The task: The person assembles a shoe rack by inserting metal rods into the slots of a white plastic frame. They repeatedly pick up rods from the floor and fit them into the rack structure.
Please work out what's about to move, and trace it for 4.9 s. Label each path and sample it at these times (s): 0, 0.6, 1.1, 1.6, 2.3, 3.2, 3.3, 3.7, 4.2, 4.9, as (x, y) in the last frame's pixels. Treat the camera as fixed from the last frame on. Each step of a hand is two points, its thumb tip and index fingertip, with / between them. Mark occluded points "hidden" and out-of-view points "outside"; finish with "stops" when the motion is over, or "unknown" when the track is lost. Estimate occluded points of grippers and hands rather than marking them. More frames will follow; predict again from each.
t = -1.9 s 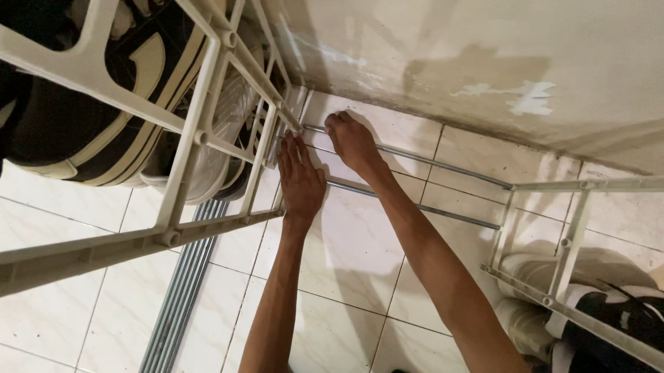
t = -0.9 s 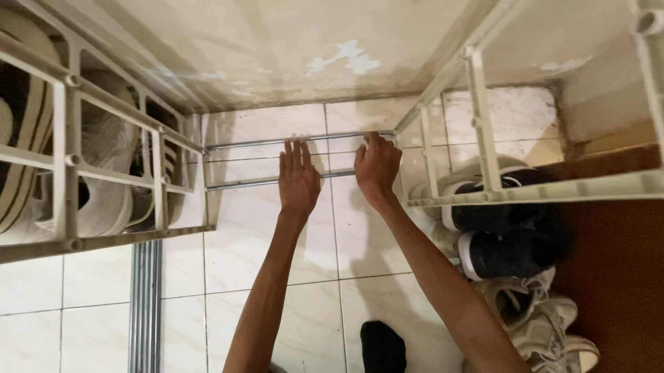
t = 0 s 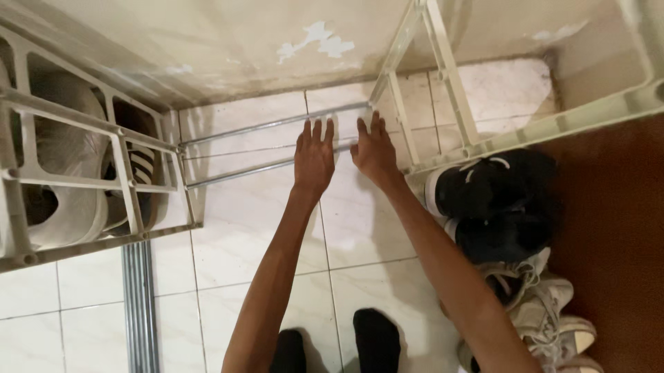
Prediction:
silver metal rod: (276, 123) (272, 127) (270, 124) (267, 122) (266, 124) (263, 127) stops
white plastic rack side frame: (448, 75) (447, 89) (459, 109) (469, 115) (475, 119) (490, 110) (484, 112) (492, 107) (481, 110) (491, 104)
left hand: (325, 148)/(327, 119) (342, 119)/(350, 95) (358, 104)/(356, 100) (363, 102)/(356, 102) (359, 105)/(355, 104) (353, 108)/(356, 105) stops

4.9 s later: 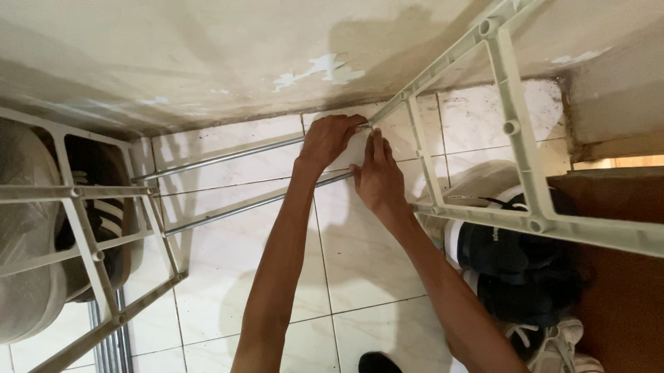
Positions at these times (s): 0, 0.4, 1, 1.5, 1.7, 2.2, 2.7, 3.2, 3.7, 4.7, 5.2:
silver metal rod: (252, 152) (256, 153) (254, 152) (251, 149) (253, 150) (250, 164) (268, 184) (280, 223) (189, 285) outside outside
white plastic rack side frame: (511, 127) (502, 130) (510, 125) (504, 127) (502, 122) (481, 99) (461, 63) stops
left hand: (357, 130)/(361, 121) (355, 129)/(361, 120) (352, 129)/(362, 117) (336, 122)/(344, 117) (351, 126)/(347, 125) (355, 147)/(349, 145) (296, 184)/(297, 178) (289, 224)/(289, 216) (199, 284)/(198, 273) outside outside
right hand: (352, 167)/(373, 134) (352, 167)/(373, 134) (354, 165)/(375, 133) (355, 165)/(375, 134) (354, 165)/(374, 132) (362, 162)/(368, 137) (381, 172)/(383, 165) (338, 194)/(334, 187) (257, 240)/(244, 234) (93, 362)/(83, 369) (84, 356)/(62, 364)

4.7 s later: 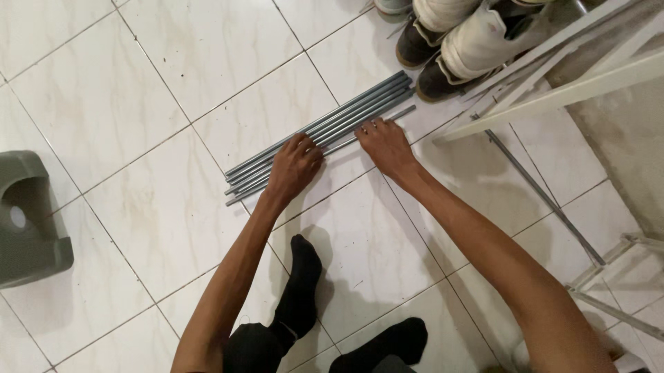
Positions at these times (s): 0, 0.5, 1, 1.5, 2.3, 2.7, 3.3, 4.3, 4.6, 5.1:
silver metal rod: hidden hidden hidden hidden (549, 188) (547, 190) (550, 196) (554, 201) (540, 196) (520, 193)
left hand: (321, 160)/(320, 152) (323, 150)/(319, 142) (323, 150)/(325, 129) (361, 149)/(364, 128) (474, 154)/(486, 125) (466, 149)/(482, 121) (464, 147)/(483, 123) (495, 158)/(521, 134) (558, 212)/(585, 203) (538, 211)/(544, 212)
right hand: (374, 140)/(366, 135) (372, 130)/(361, 117) (371, 132)/(363, 115) (388, 146)/(384, 138) (518, 157)/(527, 149) (497, 132)/(500, 121) (498, 126)/(494, 124) (553, 191)/(560, 192) (594, 237)/(595, 232) (589, 248)/(586, 242)

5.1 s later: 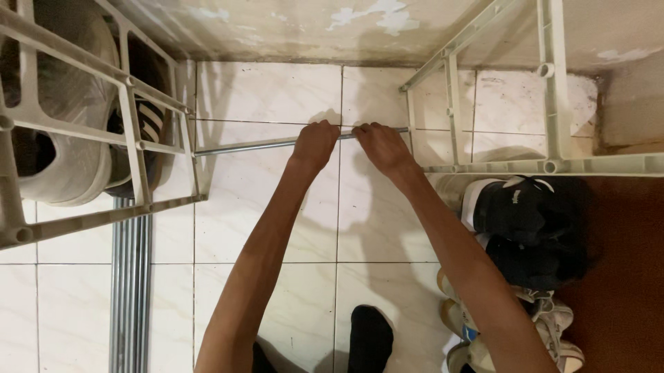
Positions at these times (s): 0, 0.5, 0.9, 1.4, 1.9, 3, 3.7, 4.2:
left hand: (323, 141)/(327, 138) (325, 143)/(328, 140) (331, 140)/(328, 135) (289, 133)/(293, 133) (286, 140)/(287, 134) (278, 143)/(283, 135) (282, 138)/(280, 137) (284, 139)/(281, 141)
right hand: (364, 139)/(361, 136) (368, 139)/(360, 127) (367, 140)/(358, 127) (338, 137)/(341, 135) (339, 135)/(336, 129) (327, 137)/(325, 133) (312, 140)/(314, 135) (314, 143)/(318, 141)

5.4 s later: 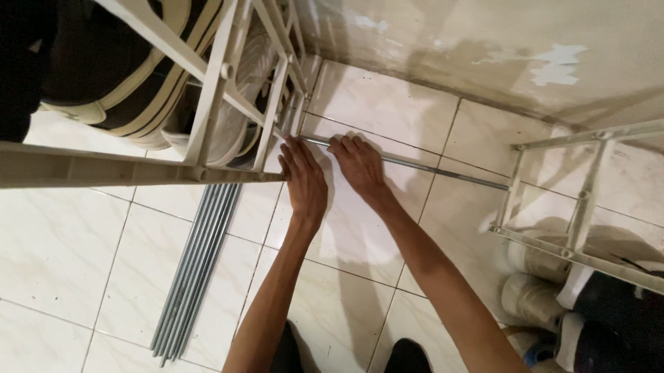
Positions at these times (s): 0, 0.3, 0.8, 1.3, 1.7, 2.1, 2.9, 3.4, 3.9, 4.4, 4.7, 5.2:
silver metal rod: (400, 162) (403, 160) (406, 163) (405, 161) (406, 162) (407, 163) (409, 170) (408, 180) (408, 175) (407, 174) (408, 171) (408, 168)
white plastic rack side frame: (587, 195) (587, 195) (587, 195) (587, 195) (587, 195) (587, 195) (595, 196) (584, 257) (581, 251) (571, 241) (586, 208) (596, 198)
white plastic rack side frame: (226, 70) (226, 70) (226, 70) (226, 70) (226, 70) (226, 70) (233, 78) (234, 79) (239, 64) (231, 77) stops
left hand: (310, 168)/(295, 141) (308, 166)/(296, 139) (307, 167)/(296, 140) (306, 170)/(299, 140) (305, 172)/(300, 141) (304, 172)/(299, 139) (294, 171)/(297, 142) stops
right hand: (332, 149)/(333, 143) (331, 147)/(337, 145) (326, 143)/(335, 148) (311, 143)/(311, 138) (309, 144)/(315, 143) (310, 140)/(313, 143) (317, 148)/(326, 154) (322, 153)/(332, 153) (320, 153)/(327, 139) (313, 148)/(317, 145) (314, 147)/(319, 145) (313, 142)/(318, 146)

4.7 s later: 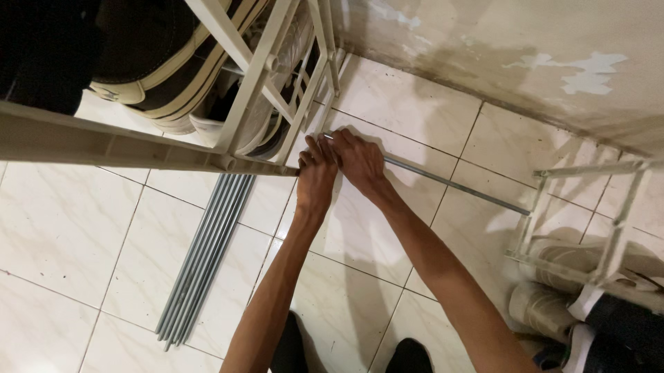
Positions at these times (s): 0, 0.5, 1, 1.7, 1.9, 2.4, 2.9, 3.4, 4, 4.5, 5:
white plastic rack side frame: (619, 224) (629, 213) (614, 222) (628, 231) (624, 231) (623, 223) (626, 224) (626, 225) (631, 215) stops

